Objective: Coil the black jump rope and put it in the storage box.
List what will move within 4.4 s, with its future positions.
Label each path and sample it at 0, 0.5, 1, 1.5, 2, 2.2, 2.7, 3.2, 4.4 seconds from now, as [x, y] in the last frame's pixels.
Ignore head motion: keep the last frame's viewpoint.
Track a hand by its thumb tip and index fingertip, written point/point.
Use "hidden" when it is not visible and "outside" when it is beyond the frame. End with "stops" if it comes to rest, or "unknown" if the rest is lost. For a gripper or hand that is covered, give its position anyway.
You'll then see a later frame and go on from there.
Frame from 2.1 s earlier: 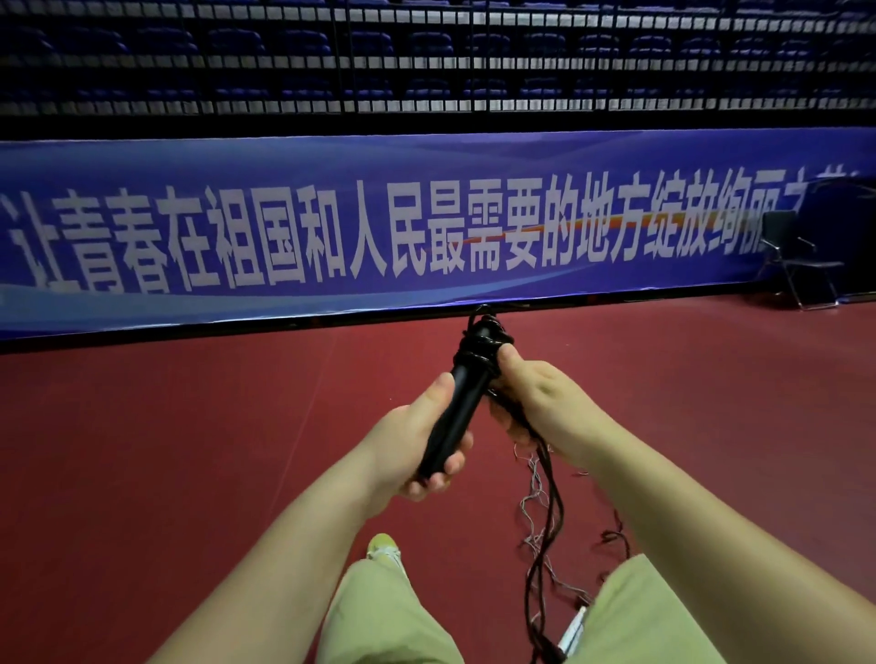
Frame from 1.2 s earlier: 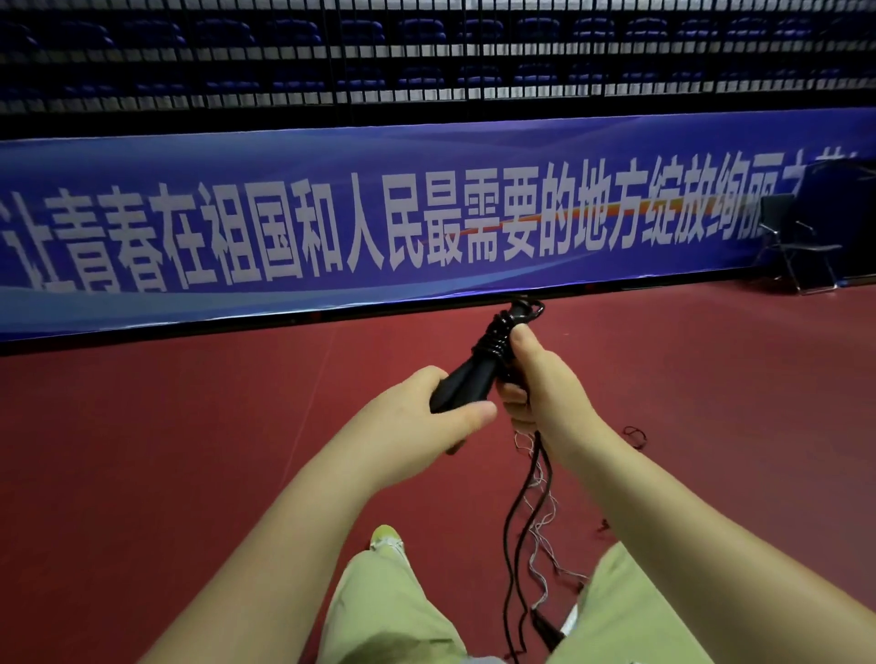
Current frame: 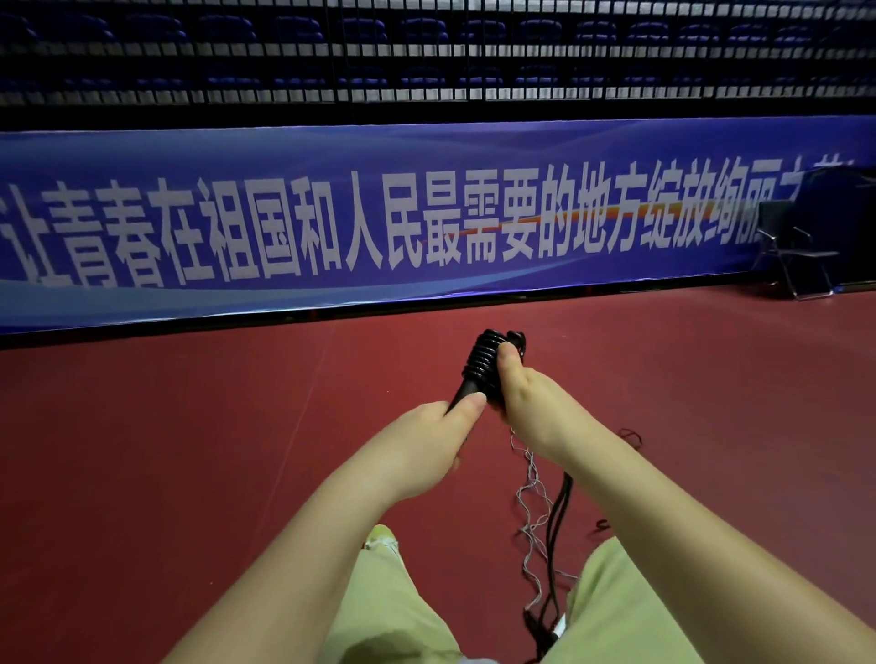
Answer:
black jump rope: [479, 372] [469, 365] [497, 366] [467, 346] [499, 338] [483, 349] [516, 342] [494, 340] [512, 360]
left hand: [480, 386]/[466, 442] [473, 383]/[431, 398] [468, 358]/[548, 446] [437, 338]/[473, 415] [472, 331]/[461, 399] [470, 361]/[448, 384] [462, 346]/[561, 423] [458, 343]/[499, 407] [441, 343]/[549, 431]
right hand: [514, 359]/[494, 364] [459, 332]/[480, 397] [505, 340]/[478, 378] [490, 319]/[488, 392] [529, 325]/[497, 391] [498, 320]/[472, 390] [556, 318]/[489, 341] [522, 311]/[508, 370] [541, 370]/[487, 363]

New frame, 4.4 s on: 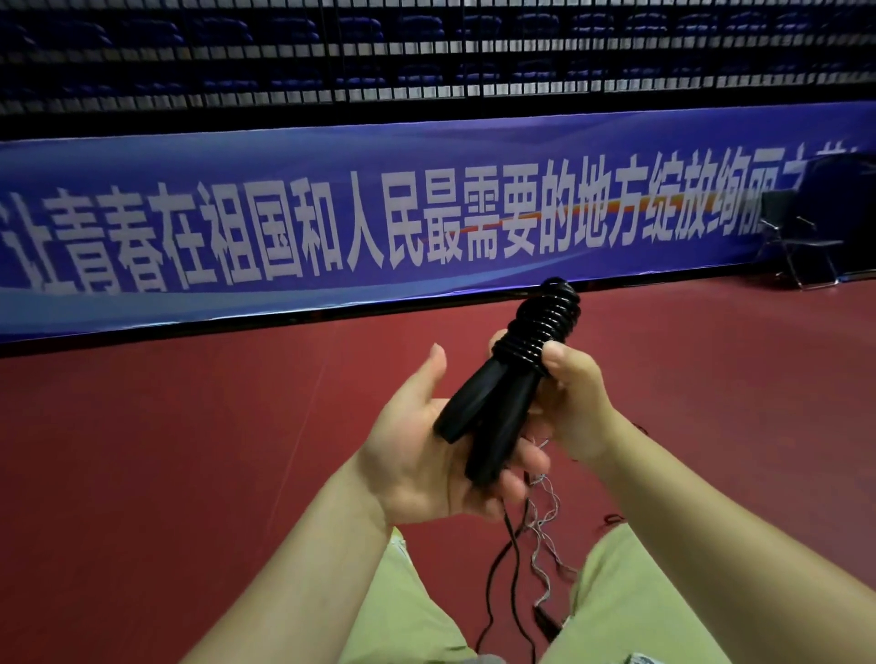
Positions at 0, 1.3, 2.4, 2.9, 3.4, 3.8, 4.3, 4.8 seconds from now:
black jump rope: [520, 356] [488, 358] [481, 340] [473, 353] [481, 348] [470, 350] [512, 353] [478, 355]
left hand: [448, 341]/[560, 427] [472, 369]/[455, 396] [445, 330]/[497, 396] [444, 341]/[462, 386] [480, 341]/[498, 363] [481, 361]/[461, 402] [470, 351]/[561, 424] [461, 349]/[479, 425]
right hand: [551, 365]/[494, 360] [479, 340]/[479, 401] [503, 318]/[514, 388] [494, 326]/[511, 391] [501, 311]/[492, 366] [485, 318]/[474, 377] [501, 311]/[498, 361] [494, 326]/[488, 402]

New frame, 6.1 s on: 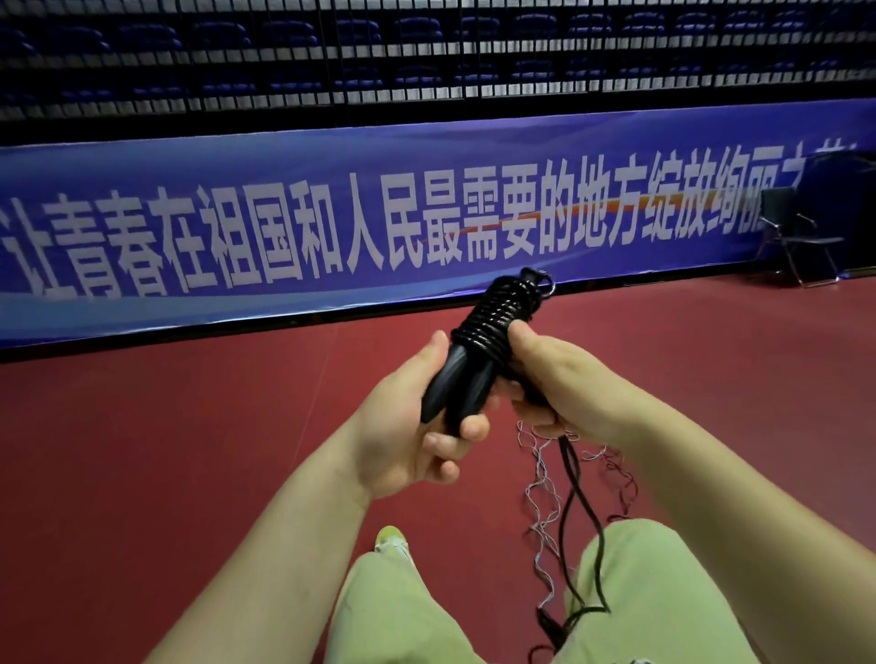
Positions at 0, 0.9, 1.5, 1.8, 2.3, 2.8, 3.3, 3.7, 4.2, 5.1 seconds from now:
black jump rope: [482, 340] [488, 360] [488, 355] [486, 360] [478, 363] [497, 383] [498, 357] [492, 373] [491, 371] [468, 356]
left hand: [447, 328]/[501, 404] [496, 397]/[469, 376] [446, 339]/[514, 432] [446, 350]/[498, 437] [464, 359]/[462, 429] [508, 414]/[474, 418] [455, 365]/[527, 427] [472, 378]/[499, 427] [502, 409]/[473, 418] [473, 398]/[463, 412]
right hand: [506, 311]/[508, 382] [481, 332]/[486, 377] [478, 335]/[492, 376] [500, 334]/[506, 395] [488, 341]/[489, 415] [484, 361]/[511, 411] [502, 333]/[498, 382] [498, 338]/[516, 410] [484, 334]/[485, 395] [484, 328]/[484, 400]

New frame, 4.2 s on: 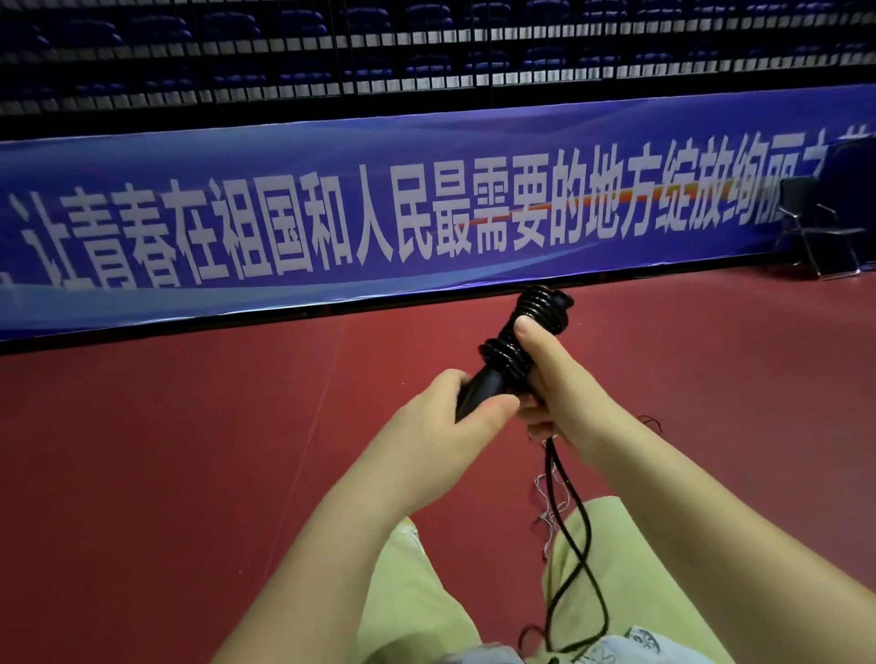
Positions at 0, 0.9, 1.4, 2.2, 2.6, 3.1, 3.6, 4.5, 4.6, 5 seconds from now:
black jump rope: [508, 356] [485, 342] [491, 324] [498, 337] [527, 342] [492, 339] [513, 359] [503, 366] [514, 373] [490, 385]
left hand: [519, 393]/[489, 403] [490, 383]/[480, 396] [447, 319]/[525, 398] [508, 370]/[479, 373] [484, 354]/[580, 438] [510, 348]/[486, 405] [513, 400]/[481, 398] [481, 347]/[528, 432] [517, 376]/[520, 437] [509, 402]/[487, 419]
right hand: [501, 320]/[501, 381] [502, 313]/[500, 385] [516, 295]/[509, 370] [461, 327]/[482, 355] [546, 328]/[495, 365] [508, 315]/[513, 384] [499, 319]/[517, 400] [512, 342]/[530, 377] [519, 338]/[537, 382] [515, 386]/[537, 333]

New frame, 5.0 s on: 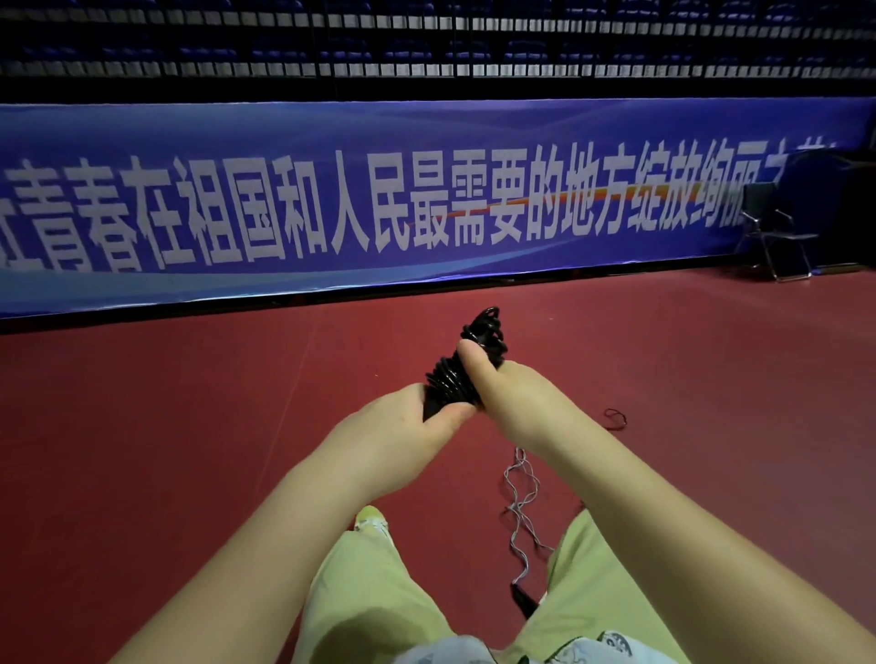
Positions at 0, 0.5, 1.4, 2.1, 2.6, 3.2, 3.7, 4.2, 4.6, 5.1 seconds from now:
black jump rope: [454, 378] [472, 376] [467, 385] [455, 389] [439, 377] [463, 409] [436, 380] [394, 383] [401, 388] [439, 396]
left hand: [471, 395]/[450, 412] [466, 400]/[454, 422] [447, 380]/[486, 437] [471, 402]/[436, 443] [449, 404]/[422, 383] [478, 437]/[495, 470] [473, 414]/[455, 406] [383, 367]/[426, 378] [394, 378]/[431, 386] [437, 394]/[446, 367]
right hand: [480, 379]/[502, 325] [482, 329]/[489, 394] [484, 337]/[479, 389] [472, 342]/[483, 418] [478, 321]/[465, 379] [503, 366]/[464, 384] [473, 341]/[493, 410] [484, 408]/[460, 361] [491, 375]/[484, 383] [524, 352]/[491, 339]

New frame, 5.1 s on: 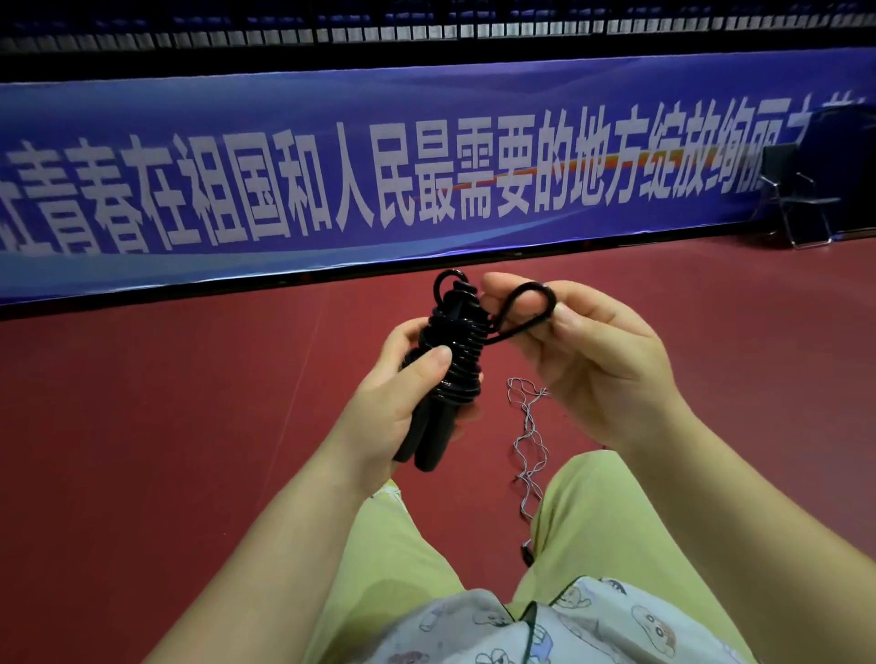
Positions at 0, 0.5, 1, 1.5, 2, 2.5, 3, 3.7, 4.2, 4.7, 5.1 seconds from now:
black jump rope: [452, 356] [448, 351] [448, 343] [435, 341] [439, 354] [436, 361] [434, 374] [457, 374] [460, 391] [485, 399] [473, 415]
left hand: [449, 355]/[457, 329] [459, 352]/[457, 307] [474, 347]/[441, 298] [449, 348]/[428, 305] [453, 363]/[435, 329] [445, 374]/[436, 325] [439, 390]/[441, 337] [475, 393]/[462, 339] [474, 415]/[474, 364] [494, 417]/[492, 366] [488, 434]/[472, 406]
right hand: [538, 307]/[504, 295] [524, 304]/[513, 288] [514, 275]/[499, 269] [454, 306]/[446, 309] [456, 305]/[453, 308] [442, 327]/[459, 332] [440, 334]/[449, 332] [475, 345]/[471, 328] [473, 363]/[496, 365] [490, 352]/[505, 368] [483, 352]/[497, 370]

